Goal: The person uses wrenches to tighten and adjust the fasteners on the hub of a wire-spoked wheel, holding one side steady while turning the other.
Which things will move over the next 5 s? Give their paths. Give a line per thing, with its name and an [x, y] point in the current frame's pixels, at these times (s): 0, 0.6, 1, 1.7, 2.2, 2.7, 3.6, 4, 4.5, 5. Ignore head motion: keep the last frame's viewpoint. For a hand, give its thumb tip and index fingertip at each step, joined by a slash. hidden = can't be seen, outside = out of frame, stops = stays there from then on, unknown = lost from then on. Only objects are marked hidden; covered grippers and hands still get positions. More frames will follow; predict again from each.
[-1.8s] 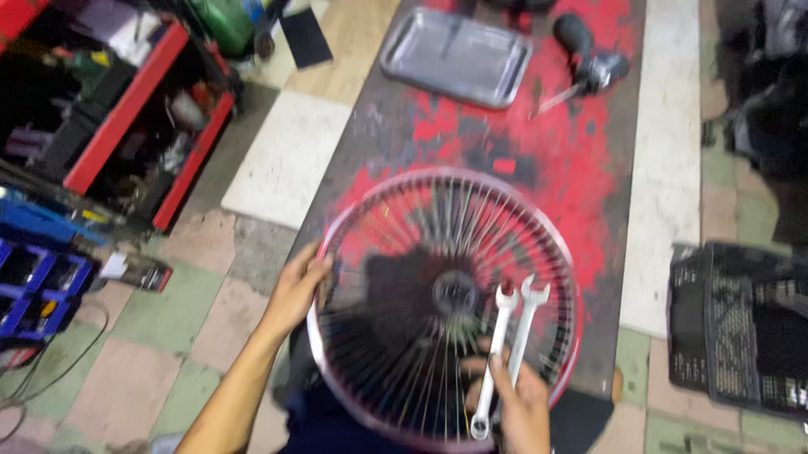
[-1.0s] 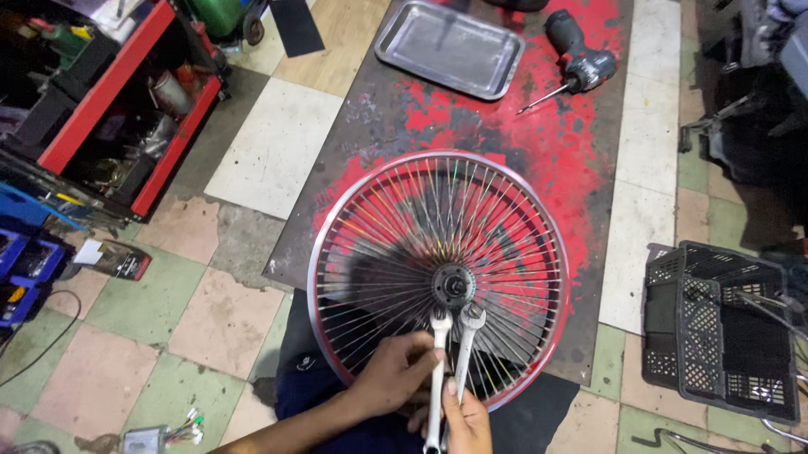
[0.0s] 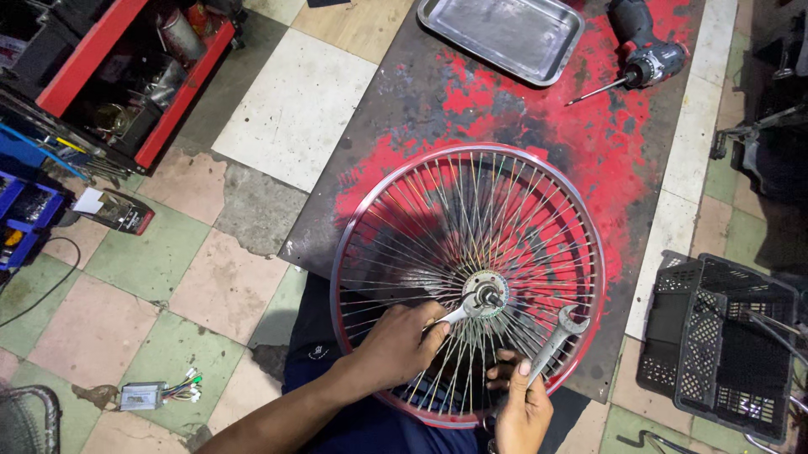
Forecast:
red-rimmed wire-spoked wheel: [475, 288] [475, 291] [472, 276] [482, 265] [495, 265] [500, 268] [488, 269] [478, 259] [475, 269] [472, 283]
smaller silver combination wrench: [432, 328] [440, 339] [418, 303] [412, 270] [398, 283] [394, 265] [402, 252] [414, 266] [405, 271] [404, 271]
larger silver combination wrench: [535, 368] [534, 372] [578, 377] [626, 440] [621, 415] [639, 419] [597, 424] [544, 409] [538, 410] [538, 354]
left hand: [448, 326]/[445, 324] [460, 332]/[459, 327] [448, 288]/[449, 295] [439, 260]/[442, 267] [424, 278]/[438, 263] [433, 253]/[433, 225] [442, 245]/[442, 218] [452, 257]/[453, 232] [437, 265]/[446, 240] [434, 294]/[458, 273]
right hand: [525, 364]/[504, 356] [523, 366]/[503, 359] [556, 371]/[539, 371] [584, 403]/[571, 433] [581, 384]/[569, 409] [574, 380]/[568, 406] [514, 388]/[530, 438] [493, 386]/[510, 426] [515, 408]/[519, 408] [538, 361]/[551, 349]

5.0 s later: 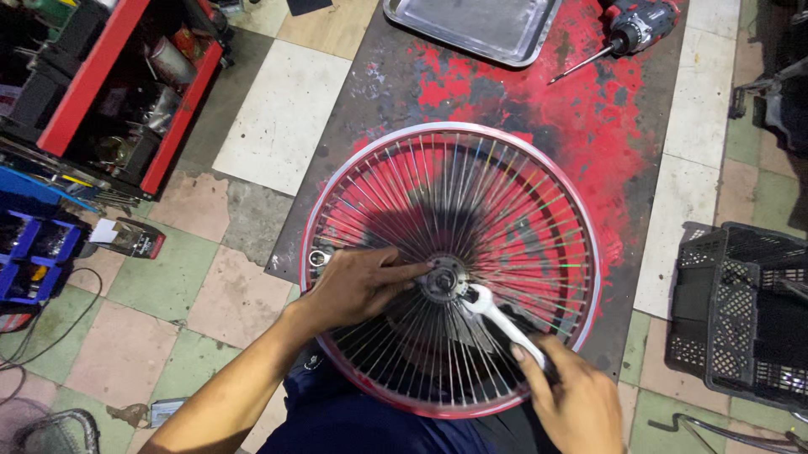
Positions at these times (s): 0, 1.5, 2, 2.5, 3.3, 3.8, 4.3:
smaller silver combination wrench: [376, 267] [379, 270] [376, 285] [375, 285] [380, 284] stops
larger silver combination wrench: [520, 340] [499, 336] [481, 348] [472, 362] [485, 357] [488, 351] [512, 352]
left hand: [409, 287]/[430, 265] [414, 294]/[436, 271] [375, 297]/[354, 283] [384, 294]/[353, 283] [388, 297]/[357, 284] stops
right hand: [519, 348]/[534, 335] [487, 338]/[495, 324] [483, 353]/[477, 378] [483, 375]/[485, 402] [505, 377]/[510, 411] [505, 369]/[504, 405] [523, 363]/[528, 371]

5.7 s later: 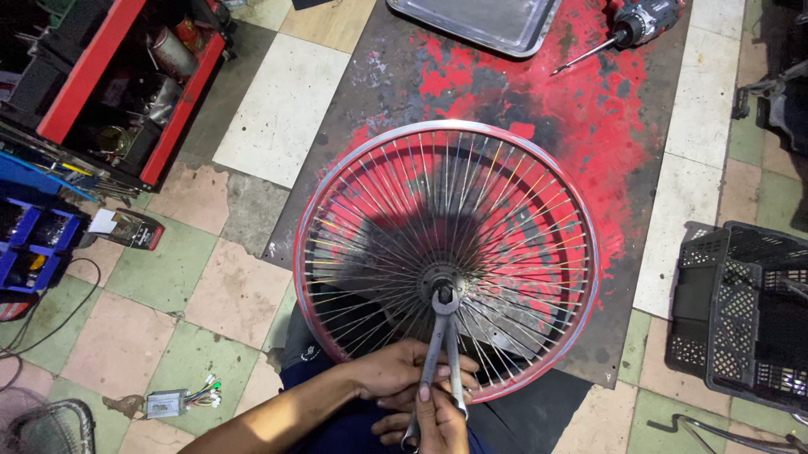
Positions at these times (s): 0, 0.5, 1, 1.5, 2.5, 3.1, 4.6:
smaller silver combination wrench: [454, 359] [460, 360] [459, 361] [462, 362] [460, 355] [420, 355] [444, 337]
larger silver combination wrench: [429, 366] [428, 361] [424, 370] [426, 371] [437, 365] [456, 361] [500, 360]
left hand: [448, 370]/[473, 367] [419, 316]/[474, 353] [432, 324]/[468, 349] [432, 325]/[470, 347] [442, 335]/[471, 354] [439, 325]/[440, 344] [423, 288]/[412, 280]
right hand: [426, 387]/[406, 382] [424, 384]/[405, 387] [416, 386]/[392, 388] [418, 385]/[395, 389] [435, 384]/[407, 388] [457, 395]/[437, 408] [457, 380]/[469, 398]

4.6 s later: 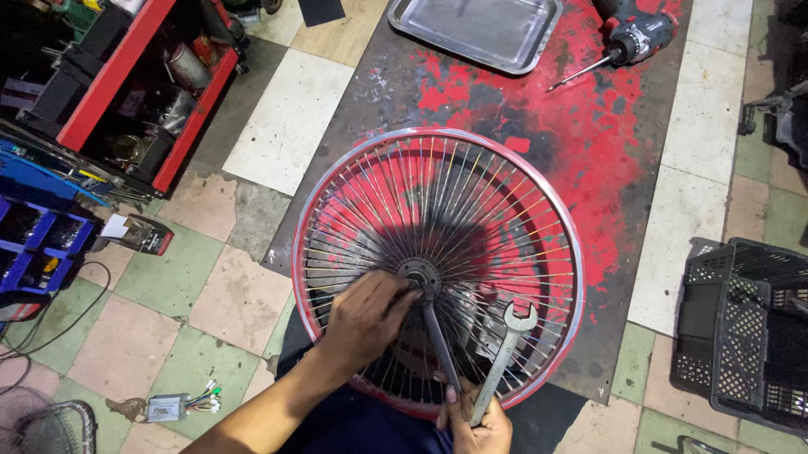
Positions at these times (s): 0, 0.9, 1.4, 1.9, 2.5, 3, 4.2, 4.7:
red-rimmed wire-spoked wheel: [432, 275] [433, 275] [438, 278] [435, 281] [436, 279] [432, 281] [430, 288] [446, 262]
smaller silver combination wrench: [441, 347] [466, 342] [408, 352] [421, 353] [460, 362] [459, 362] [457, 369] [488, 330]
larger silver combination wrench: [496, 372] [532, 343] [438, 351] [475, 378] [438, 374] [430, 372] [434, 375] [460, 341]
left hand: [416, 296]/[405, 287] [423, 303]/[411, 301] [424, 319]/[410, 292] [421, 355]/[413, 360] [440, 350]/[458, 351] [423, 325]/[457, 342] [423, 334]/[452, 343] [459, 306]/[477, 309]
right hand: [452, 391]/[464, 410] [490, 365]/[500, 380] [401, 371]/[414, 384] [458, 400]/[439, 410] [436, 405]/[424, 428] [427, 392]/[414, 412] [432, 401]/[419, 421] [461, 360]/[451, 384]

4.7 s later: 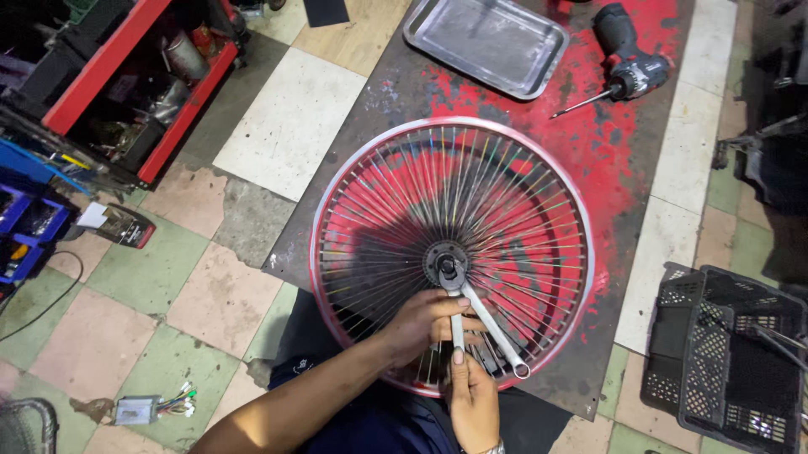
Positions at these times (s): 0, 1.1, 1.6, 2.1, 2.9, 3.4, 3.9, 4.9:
smaller silver combination wrench: [490, 325] [449, 319] [447, 320] [448, 324] [453, 320] [454, 296] [453, 297] [439, 309]
larger silver combination wrench: [457, 338] [403, 298] [387, 330] [424, 338] [428, 335] [423, 310] [416, 305] [416, 301]
left hand: [463, 302]/[479, 305] [443, 270]/[441, 260] [405, 297]/[415, 308] [437, 300]/[439, 297] [444, 314]/[438, 311] [437, 287]/[445, 283] [433, 272]/[439, 287] [440, 262]/[442, 275]
right hand: [458, 356]/[447, 380] [451, 348]/[446, 365] [451, 344]/[443, 366] [460, 348]/[448, 354] [464, 345]/[462, 327] [459, 314]/[461, 286] [451, 314]/[459, 283] [427, 343]/[400, 328]

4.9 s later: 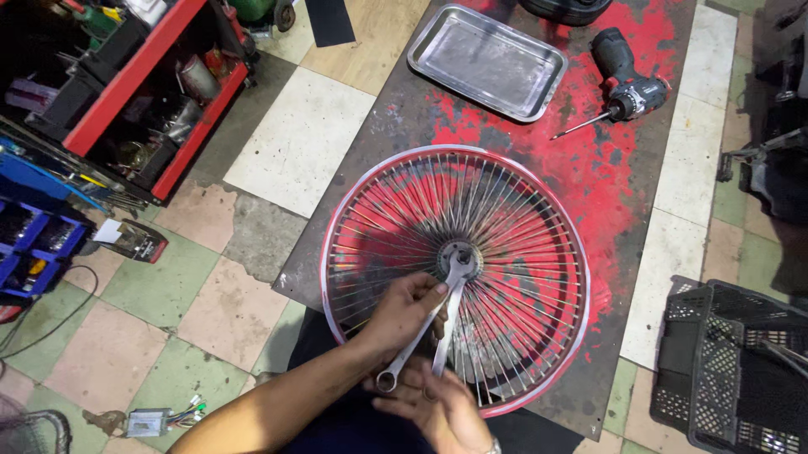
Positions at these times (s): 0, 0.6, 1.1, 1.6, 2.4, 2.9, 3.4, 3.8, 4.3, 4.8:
smaller silver combination wrench: [446, 332] [436, 346] [412, 343] [400, 325] [391, 301] [383, 283] [381, 281] [380, 284] [384, 250] [411, 232]
larger silver combination wrench: [423, 324] [424, 340] [416, 335] [431, 340] [472, 319] [510, 293] [496, 298] [478, 313] [516, 259] [505, 241]
left hand: [447, 286]/[448, 298] [437, 316]/[426, 321] [435, 341]/[407, 334] [414, 321]/[408, 310] [414, 293]/[405, 284] [404, 287]/[399, 276] [402, 282]/[402, 266] [401, 283]/[396, 274] [395, 268]/[390, 253] [408, 256]/[415, 238]
right hand: [434, 367]/[407, 351] [398, 381]/[389, 381] [384, 374]/[384, 387] [431, 365]/[409, 368] [481, 345]/[466, 344] [524, 298]/[519, 300] [502, 309]/[498, 318] [480, 322]/[482, 328] [504, 267]/[531, 265] [493, 260]/[532, 238]

